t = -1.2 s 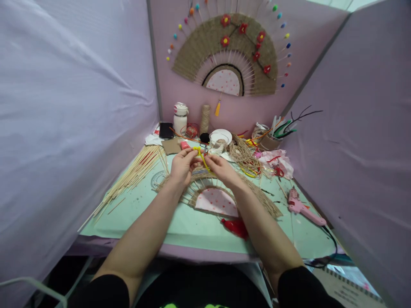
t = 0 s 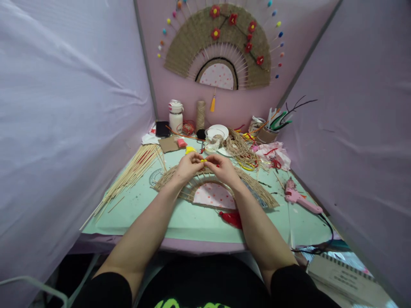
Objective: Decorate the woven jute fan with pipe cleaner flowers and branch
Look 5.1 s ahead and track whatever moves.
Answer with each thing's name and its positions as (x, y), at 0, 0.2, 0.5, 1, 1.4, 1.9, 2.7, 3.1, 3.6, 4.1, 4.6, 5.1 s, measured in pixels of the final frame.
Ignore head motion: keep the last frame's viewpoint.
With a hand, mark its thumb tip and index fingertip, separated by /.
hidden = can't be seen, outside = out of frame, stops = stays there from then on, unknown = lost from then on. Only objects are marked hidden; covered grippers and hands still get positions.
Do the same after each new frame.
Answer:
yellow pipe cleaner: (203, 161) (204, 159) (206, 163) (210, 161) (209, 160) (209, 160) (207, 162) (212, 154) (214, 156) (217, 154) (222, 157) (222, 156)
right hand: (205, 162)/(204, 162) (208, 158)/(207, 160) (209, 162)/(208, 165) (212, 157)/(212, 160) (210, 159)/(210, 160) (210, 159)/(209, 161) (212, 160)/(210, 160) stops

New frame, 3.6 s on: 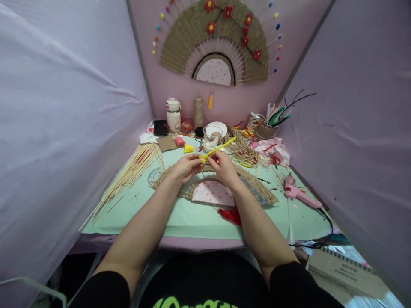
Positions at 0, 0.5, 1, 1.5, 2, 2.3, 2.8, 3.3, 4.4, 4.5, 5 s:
yellow pipe cleaner: (211, 153) (214, 152) (220, 155) (219, 154) (215, 147) (216, 148) (217, 150) (216, 150) (212, 148) (212, 148) (212, 152)

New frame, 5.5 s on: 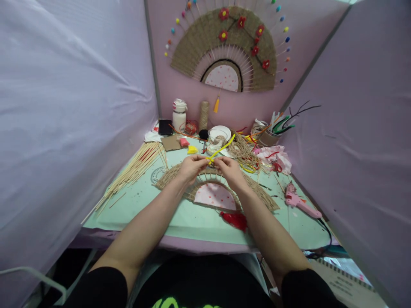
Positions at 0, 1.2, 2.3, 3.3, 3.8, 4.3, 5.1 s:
yellow pipe cleaner: (217, 152) (219, 153) (222, 157) (228, 166) (230, 165) (225, 177) (223, 182)
left hand: (212, 160)/(207, 160) (213, 162)/(210, 160) (214, 161)/(213, 159) (215, 165)/(215, 164) (218, 164)/(214, 162) (218, 164)/(215, 162) (220, 167)/(217, 165)
right hand: (214, 160)/(213, 163) (214, 163)/(214, 166) (214, 164)/(213, 165) (218, 162)/(217, 163) (219, 163)/(217, 163) (220, 164)/(216, 161) (221, 167)/(222, 167)

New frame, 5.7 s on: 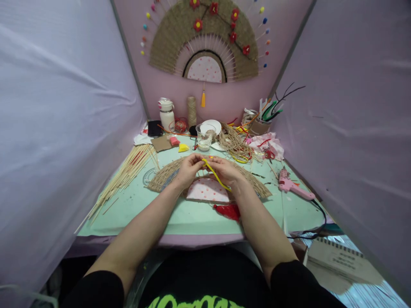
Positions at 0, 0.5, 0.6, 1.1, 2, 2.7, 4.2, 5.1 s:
yellow pipe cleaner: (213, 170) (216, 170) (216, 171) (207, 168) (203, 159) (204, 160) (201, 162) (191, 156)
left hand: (207, 161)/(205, 160) (207, 161)/(206, 160) (207, 161)/(205, 160) (202, 156)/(200, 156) (205, 158)/(203, 158) (206, 159)/(205, 159) (202, 163)/(202, 162) (195, 158)/(193, 158)
right hand: (206, 163)/(206, 163) (207, 162)/(210, 166) (207, 162)/(211, 167) (205, 163)/(205, 162) (206, 159)/(205, 158) (208, 159)/(207, 157) (204, 163)/(200, 162) (196, 160)/(197, 161)

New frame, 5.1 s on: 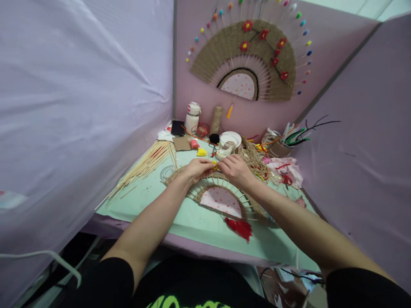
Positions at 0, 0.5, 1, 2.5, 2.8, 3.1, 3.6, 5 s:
right hand: (219, 167)/(218, 168) (217, 161)/(217, 163) (217, 160)/(219, 164) (215, 158)/(218, 162) (223, 155)/(220, 158) (223, 159)/(221, 162) (222, 164)/(220, 165) (223, 165)/(219, 159)

